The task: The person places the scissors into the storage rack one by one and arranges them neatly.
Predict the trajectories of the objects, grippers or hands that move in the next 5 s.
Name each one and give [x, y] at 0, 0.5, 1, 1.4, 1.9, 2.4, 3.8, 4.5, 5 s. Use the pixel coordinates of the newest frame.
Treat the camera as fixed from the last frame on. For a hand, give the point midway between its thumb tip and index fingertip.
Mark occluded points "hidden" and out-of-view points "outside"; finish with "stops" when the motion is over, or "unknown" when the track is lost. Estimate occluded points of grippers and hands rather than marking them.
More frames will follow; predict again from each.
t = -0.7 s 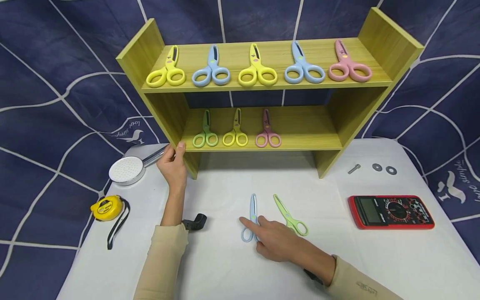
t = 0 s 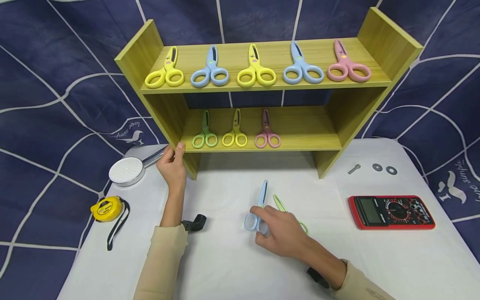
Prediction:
small light blue scissors: [260, 208] [285, 181] [267, 235] [262, 240] [264, 240] [289, 194] [293, 132] stops
light green scissors: [287, 214] [287, 214] [287, 214] [287, 214] [287, 214] [287, 214] [287, 214] [290, 220] [293, 224]
right hand: [253, 227] [280, 194] [276, 216] [263, 252] [263, 255] [283, 210] [298, 168] [293, 241] [291, 242]

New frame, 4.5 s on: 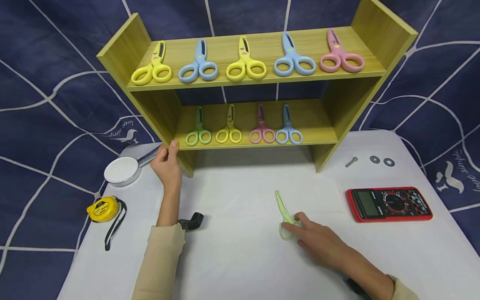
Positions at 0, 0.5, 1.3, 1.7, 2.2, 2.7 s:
light green scissors: [287, 216] [289, 220] [312, 182] [314, 165] [316, 133] [311, 125]
right hand: [290, 237] [288, 238] [309, 202] [315, 182] [325, 144] [321, 134]

